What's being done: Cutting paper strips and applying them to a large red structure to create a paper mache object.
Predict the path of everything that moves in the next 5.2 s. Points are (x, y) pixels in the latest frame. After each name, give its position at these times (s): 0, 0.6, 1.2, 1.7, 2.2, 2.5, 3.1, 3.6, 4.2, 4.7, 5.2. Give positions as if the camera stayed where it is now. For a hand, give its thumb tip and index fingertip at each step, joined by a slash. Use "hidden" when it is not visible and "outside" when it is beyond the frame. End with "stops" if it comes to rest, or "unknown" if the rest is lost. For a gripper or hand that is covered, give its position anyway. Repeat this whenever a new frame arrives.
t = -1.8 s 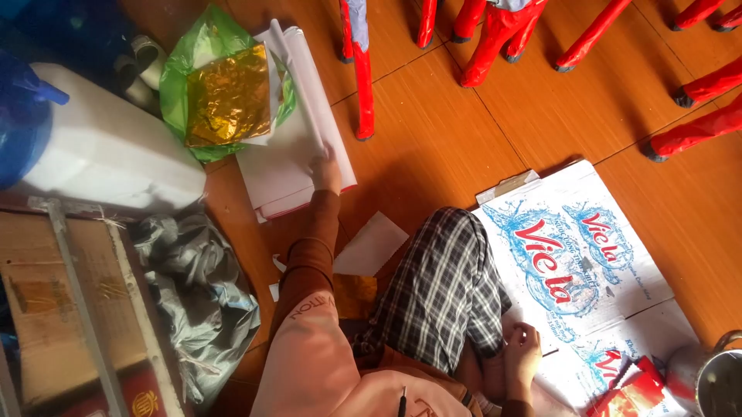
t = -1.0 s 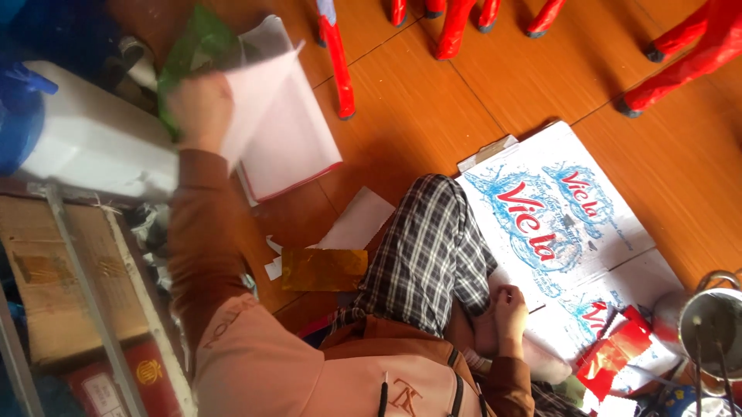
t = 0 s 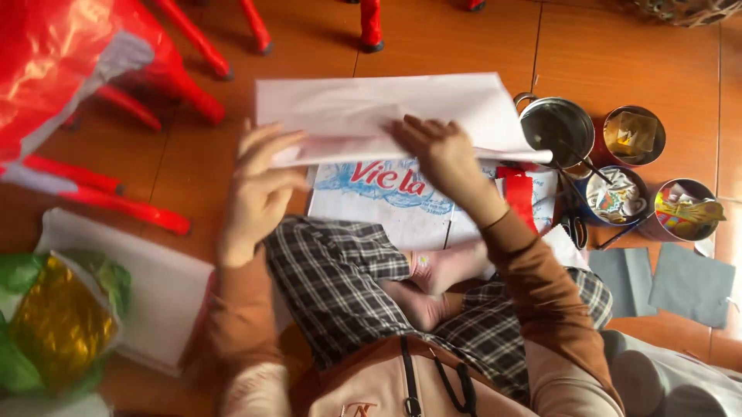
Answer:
red and white paper sheet: (388, 116) (387, 155) (384, 115) (388, 124) (387, 121) (391, 123) (323, 117) (336, 132) (307, 82) (305, 77) (336, 140)
left hand: (295, 171)/(305, 187) (308, 167)/(302, 150) (295, 177)/(298, 159) (294, 180)/(294, 168) (293, 193)/(293, 189) (300, 184)/(295, 189) (238, 180)/(236, 186) (268, 213)/(264, 216) (177, 92)/(173, 98) (213, 172)/(200, 176) (263, 206)/(255, 213)
right hand: (402, 135)/(391, 129) (348, 185)/(353, 155) (364, 32)/(358, 28) (394, 139)/(393, 135) (471, 206)/(474, 204) (465, 194)/(466, 203) (420, 143)/(421, 149) (429, 183)/(433, 188) (427, 56)/(444, 59) (433, 118)/(434, 130) (425, 176)/(431, 182)

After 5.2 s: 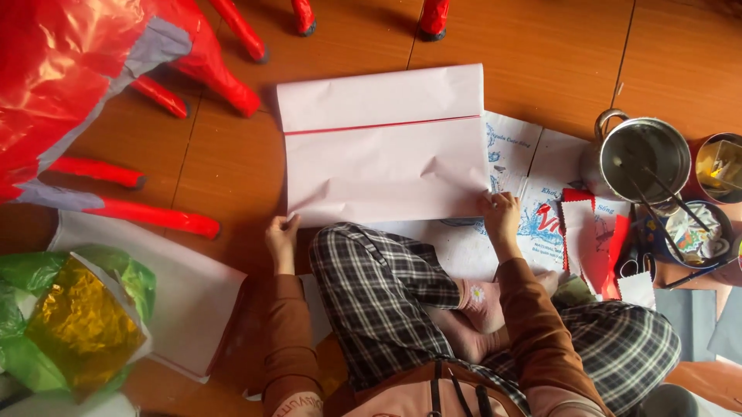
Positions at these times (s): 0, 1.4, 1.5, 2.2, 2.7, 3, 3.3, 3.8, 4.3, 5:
red and white paper sheet: (385, 148) (383, 148) (383, 147) (388, 145) (382, 147) (380, 147) (378, 150) (379, 154) (384, 171) (384, 180)
left hand: (299, 216)/(290, 222) (334, 219)/(325, 196) (334, 218)/(325, 196) (344, 215)/(328, 194) (308, 227)/(318, 200) (292, 208)/(312, 184) (290, 202)/(310, 179) (294, 194)/(314, 175) (309, 201)/(311, 182) (298, 223)/(287, 224)
right hand: (483, 196)/(490, 203) (477, 201)/(474, 183) (479, 202)/(475, 184) (339, 207)/(340, 219) (458, 195)/(457, 216) (461, 172)/(464, 182) (468, 97)/(474, 95) (486, 93)/(487, 90) (479, 193)/(486, 177) (483, 200)/(483, 188)

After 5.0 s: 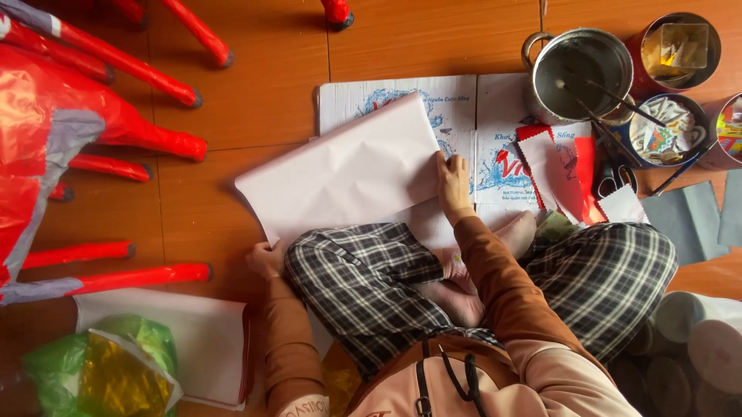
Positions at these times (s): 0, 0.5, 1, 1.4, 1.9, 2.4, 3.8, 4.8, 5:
red and white paper sheet: (345, 176) (349, 176) (352, 169) (345, 169) (344, 167) (356, 169) (333, 144) (421, 157) (428, 157)
left hand: (281, 241)/(272, 245) (287, 238)/(253, 221) (336, 171)/(326, 145) (335, 168)/(325, 143) (314, 171)/(303, 148) (279, 179)/(264, 164) (248, 196)/(239, 184) (349, 195)/(329, 187) (350, 201)/(332, 191)
right hand: (443, 165)/(439, 153) (446, 164)/(440, 151) (447, 164)/(437, 146) (340, 150)/(330, 130) (384, 118)/(397, 90) (415, 168)/(419, 137) (459, 160)/(468, 144) (529, 163)/(524, 161) (534, 172)/(531, 151)

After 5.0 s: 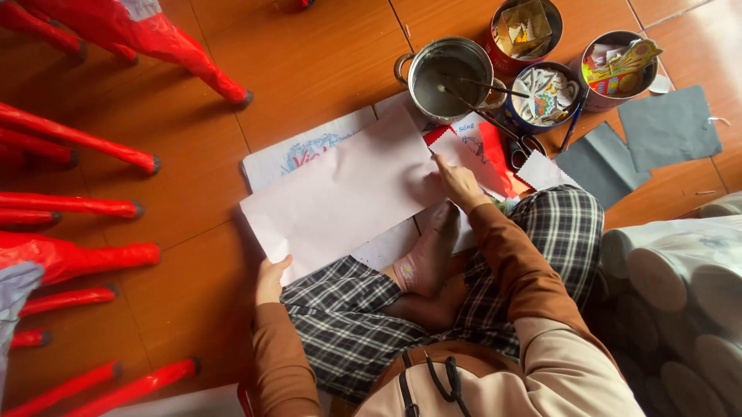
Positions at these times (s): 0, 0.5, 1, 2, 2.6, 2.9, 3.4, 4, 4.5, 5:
red and white paper sheet: (345, 193) (343, 189) (347, 192) (332, 194) (330, 193) (326, 193) (332, 196) (328, 198) (319, 202) (320, 201)
black pinking scissors: (522, 146) (524, 142) (528, 138) (335, 304) (312, 291) (312, 290) (307, 279) (308, 264) (296, 250) (299, 232)
left hand: (293, 257)/(276, 253) (294, 252)/(272, 253) (298, 253)/(280, 252) (292, 258)/(276, 251) (292, 258)/(275, 250) (291, 258)/(272, 250) (295, 257)/(277, 247) (290, 250)/(263, 240) stops
right hand: (441, 175)/(431, 157) (511, 157)/(514, 158) (529, 148)/(519, 123) (312, 288)/(323, 331) (280, 294)/(297, 301) (281, 295)/(298, 302) (273, 281)/(289, 290) (274, 269)/(290, 275) (263, 257)/(277, 262) (269, 239)/(284, 243)

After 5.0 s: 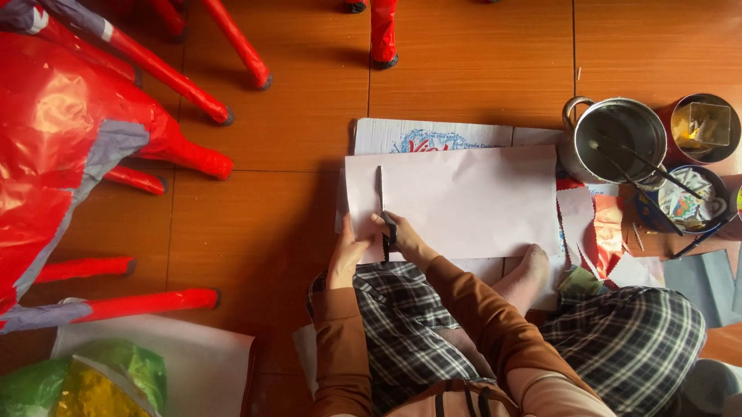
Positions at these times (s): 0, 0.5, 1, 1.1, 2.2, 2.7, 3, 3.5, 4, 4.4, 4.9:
red and white paper sheet: (452, 204) (451, 207) (468, 210) (468, 210) (488, 212) (484, 200) (489, 198) (487, 197) (490, 194) stops
black pinking scissors: (385, 218) (384, 203) (387, 219) (398, 231) (447, 310) (426, 288) (424, 270) (422, 250) (418, 233) (415, 228) (413, 209)
white folded paper strip: hidden hidden (309, 202) (305, 203) (303, 225) stops
left hand: (376, 237)/(354, 207) (375, 238)/(350, 209) (331, 221)/(300, 207) (324, 226)/(295, 209) (405, 248)/(383, 235) (406, 248)/(382, 230) (410, 244)/(383, 223) (404, 231)/(379, 213) (407, 226)/(378, 209) (400, 235)/(380, 209) (405, 234)/(381, 211)
right hand: (369, 215)/(374, 224) (367, 203)/(382, 187) (372, 229)/(381, 199) (388, 245)/(394, 213) (440, 315)/(439, 287) (414, 295)/(423, 272) (419, 268)/(422, 253) (414, 247)/(422, 231) (411, 232)/(417, 217) (402, 232)/(413, 210) (400, 212)/(411, 193)

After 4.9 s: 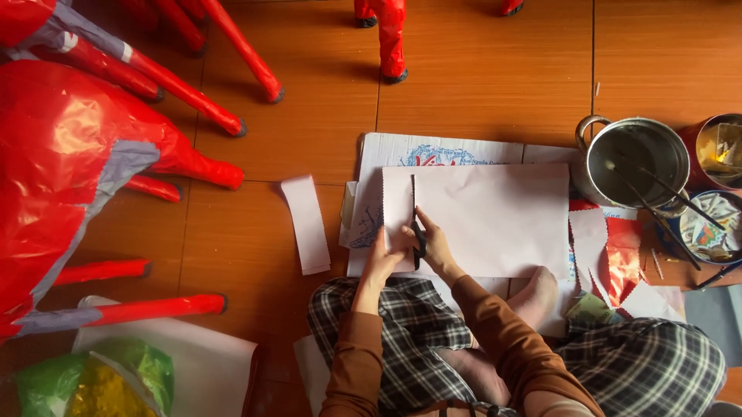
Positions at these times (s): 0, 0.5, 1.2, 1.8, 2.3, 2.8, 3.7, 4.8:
red and white paper sheet: (477, 220) (480, 229) (511, 332) (547, 343) (538, 305) (515, 256) (526, 247) (564, 250)
black pinking scissors: (416, 225) (413, 211) outside outside outside (454, 327) (445, 293) (439, 250)
left hand: (407, 250)/(385, 225) (407, 251)/(382, 226) (348, 256)/(329, 238) (426, 262)/(416, 266) (429, 266)/(418, 249) (431, 263)/(412, 247) (433, 263)/(411, 245) (431, 265)/(423, 244)
right hand: (402, 227)/(415, 208) (397, 213)/(416, 192) outside outside outside (440, 332)/(442, 303) (430, 296)/(441, 275) (417, 249)/(431, 228)

